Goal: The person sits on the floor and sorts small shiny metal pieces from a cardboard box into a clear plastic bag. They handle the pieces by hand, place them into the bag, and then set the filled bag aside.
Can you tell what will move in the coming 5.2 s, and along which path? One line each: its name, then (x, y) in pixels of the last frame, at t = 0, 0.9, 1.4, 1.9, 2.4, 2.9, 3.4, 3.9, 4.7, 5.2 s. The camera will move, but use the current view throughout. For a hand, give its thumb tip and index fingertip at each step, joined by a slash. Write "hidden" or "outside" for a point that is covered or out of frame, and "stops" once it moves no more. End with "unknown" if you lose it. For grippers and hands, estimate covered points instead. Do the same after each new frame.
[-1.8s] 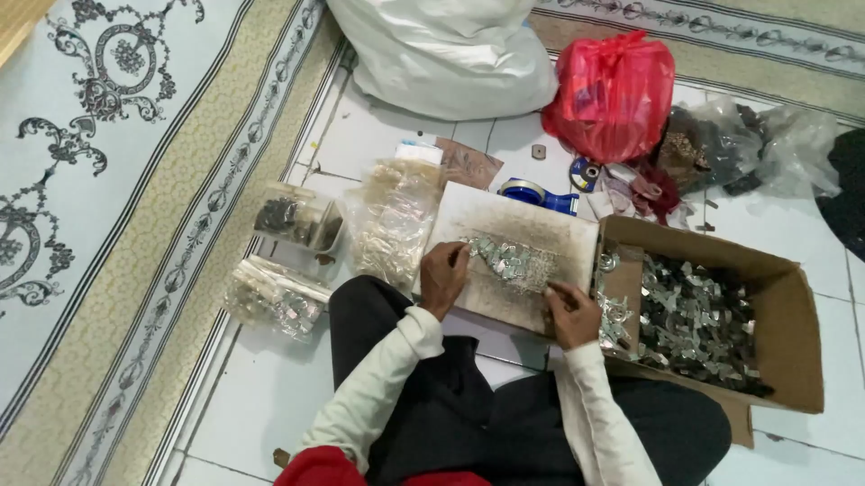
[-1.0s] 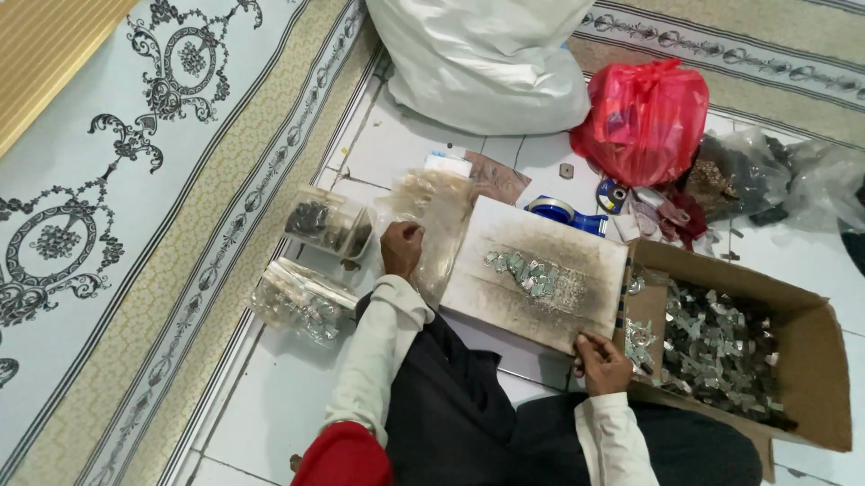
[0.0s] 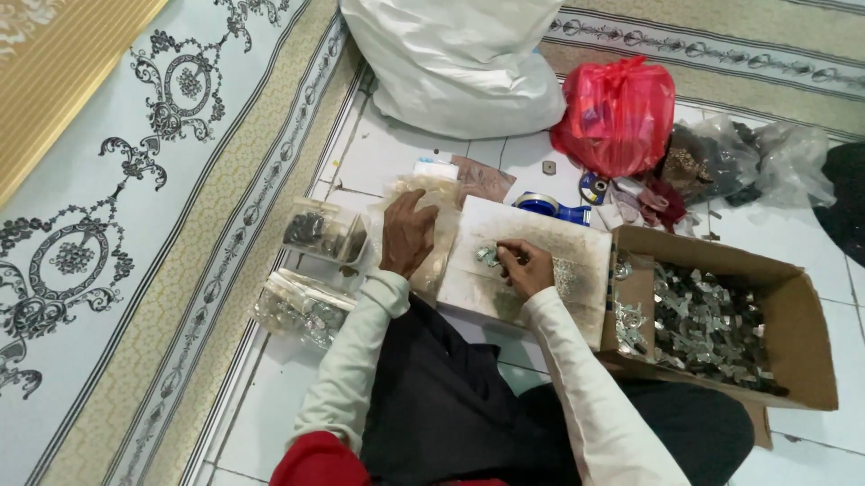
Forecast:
clear plastic bag: (403, 229) (527, 258) (536, 261) (521, 262) (519, 270) (503, 263) (504, 267) (505, 269) (498, 272) (499, 274)
left hand: (433, 214)/(436, 211) (486, 258)/(497, 234) (521, 226)/(504, 225) (494, 236)/(498, 220) (493, 228)/(492, 222) (482, 223)/(483, 219) (499, 266)/(495, 235) (492, 263)/(489, 258) (467, 272)/(475, 265) (476, 266)/(477, 265)
right hand: (501, 249)/(499, 244) (574, 227)/(573, 225) (525, 240)/(536, 230) (524, 238)/(539, 242) (521, 239)/(530, 238) (514, 246)/(521, 242) (516, 250)/(515, 230) (503, 258)/(503, 227) (506, 264)/(503, 242) (501, 295)/(493, 272)

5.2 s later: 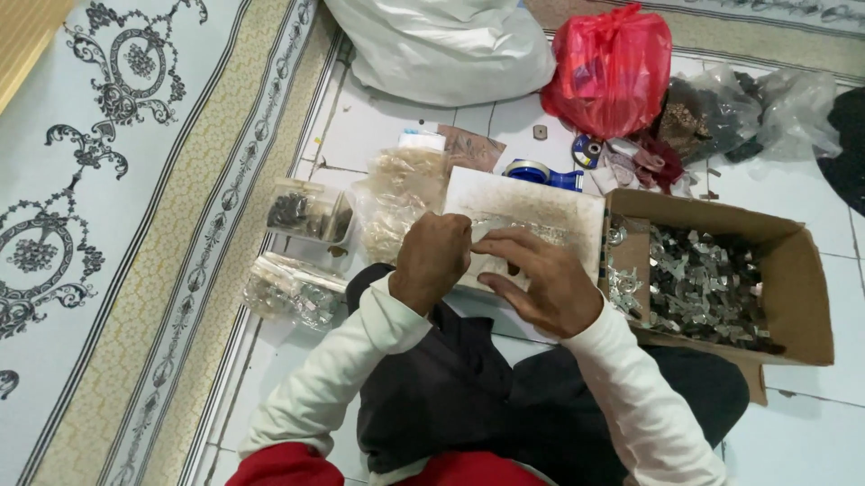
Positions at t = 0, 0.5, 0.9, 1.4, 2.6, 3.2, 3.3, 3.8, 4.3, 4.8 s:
clear plastic bag: (481, 250) (472, 232) (484, 237) (487, 238) (492, 242) (489, 237) stops
small shiny metal piece: hidden hidden hidden (541, 246) (508, 226) hidden hidden hidden hidden hidden
left hand: (459, 241)/(461, 241) (446, 207)/(448, 207) (465, 215)/(464, 213) (471, 219)/(468, 217) (477, 215)/(475, 215) (472, 212)/(472, 215) (469, 208)/(468, 211) (470, 211)/(467, 212) stops
right hand: (481, 271)/(471, 248) (544, 217)/(543, 203) (529, 250)/(523, 240) (537, 248)/(538, 237) (517, 224)/(521, 220) (528, 209)/(517, 198) (553, 203)/(548, 192) (540, 254)/(545, 238) (537, 253)/(537, 237) (542, 242)/(544, 233)

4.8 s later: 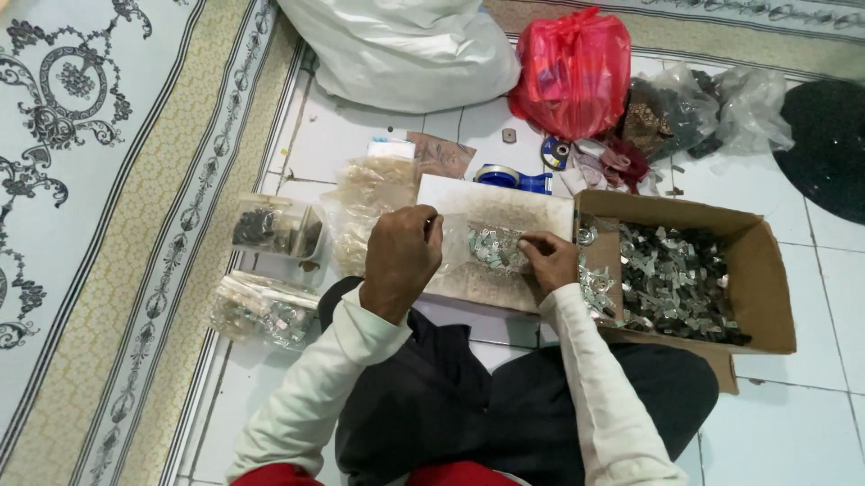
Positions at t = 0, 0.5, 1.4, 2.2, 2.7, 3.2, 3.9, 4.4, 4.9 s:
small shiny metal piece: (522, 243) (493, 232) hidden hidden hidden hidden hidden hidden hidden
small shiny metal piece: hidden hidden hidden (520, 250) (465, 236) hidden hidden hidden hidden
right hand: (516, 246)/(518, 236) (499, 232)/(506, 222) (509, 248)/(503, 234) (514, 252)/(511, 252) (469, 240)/(466, 228) (523, 229)/(524, 219) (523, 255)/(526, 240) (502, 265)/(501, 262) (509, 243)/(512, 231)

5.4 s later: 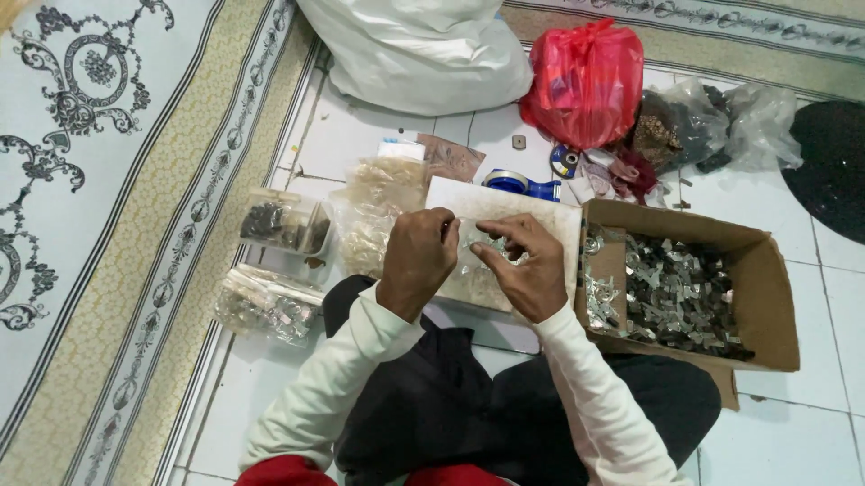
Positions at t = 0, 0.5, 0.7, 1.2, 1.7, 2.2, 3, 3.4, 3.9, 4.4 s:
right hand: (473, 244)/(478, 221) (516, 263)/(515, 248) (506, 264)/(510, 251) (519, 248)/(530, 243) (476, 233)/(471, 240) (513, 245)/(512, 230) (486, 264)/(494, 245) (498, 261)/(503, 255) (510, 265)/(509, 249) (511, 261)/(515, 255)

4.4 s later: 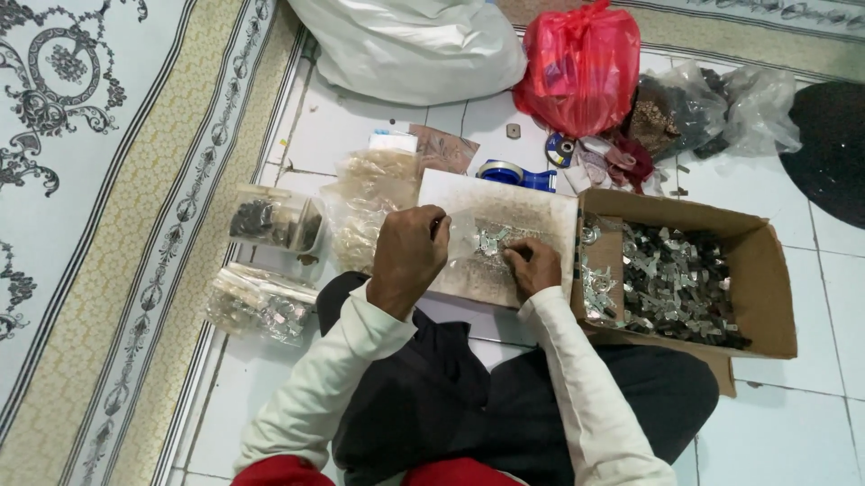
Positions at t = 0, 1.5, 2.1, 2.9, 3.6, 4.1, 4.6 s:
right hand: (505, 253)/(509, 247) (499, 249)/(497, 242) (502, 257)/(497, 254) (479, 245)/(486, 227) (509, 261)/(496, 243) (508, 248)/(508, 244) (521, 227)/(524, 222)

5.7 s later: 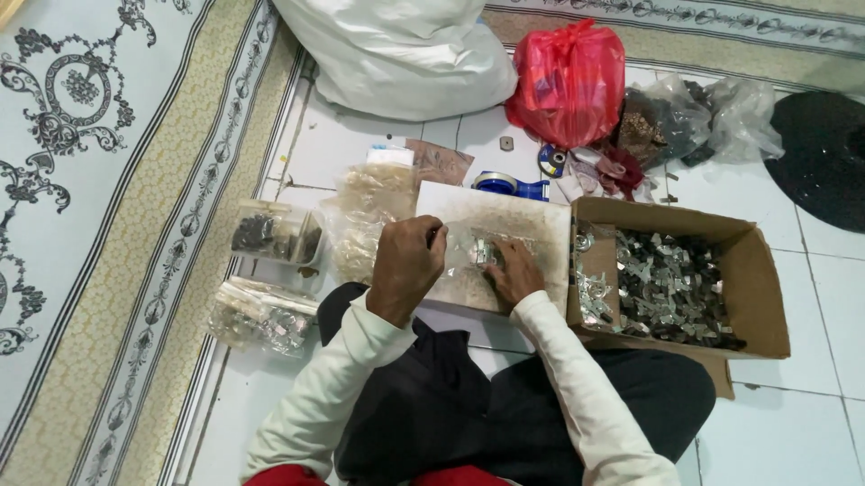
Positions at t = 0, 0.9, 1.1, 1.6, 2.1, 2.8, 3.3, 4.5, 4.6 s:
right hand: (487, 266)/(491, 241) (500, 245)/(509, 239) (514, 228)/(522, 223) (468, 242)/(456, 229) (518, 274)/(505, 261) (487, 257)/(487, 241) (496, 260)/(504, 244) (501, 226)/(490, 218) (506, 226)/(500, 217)

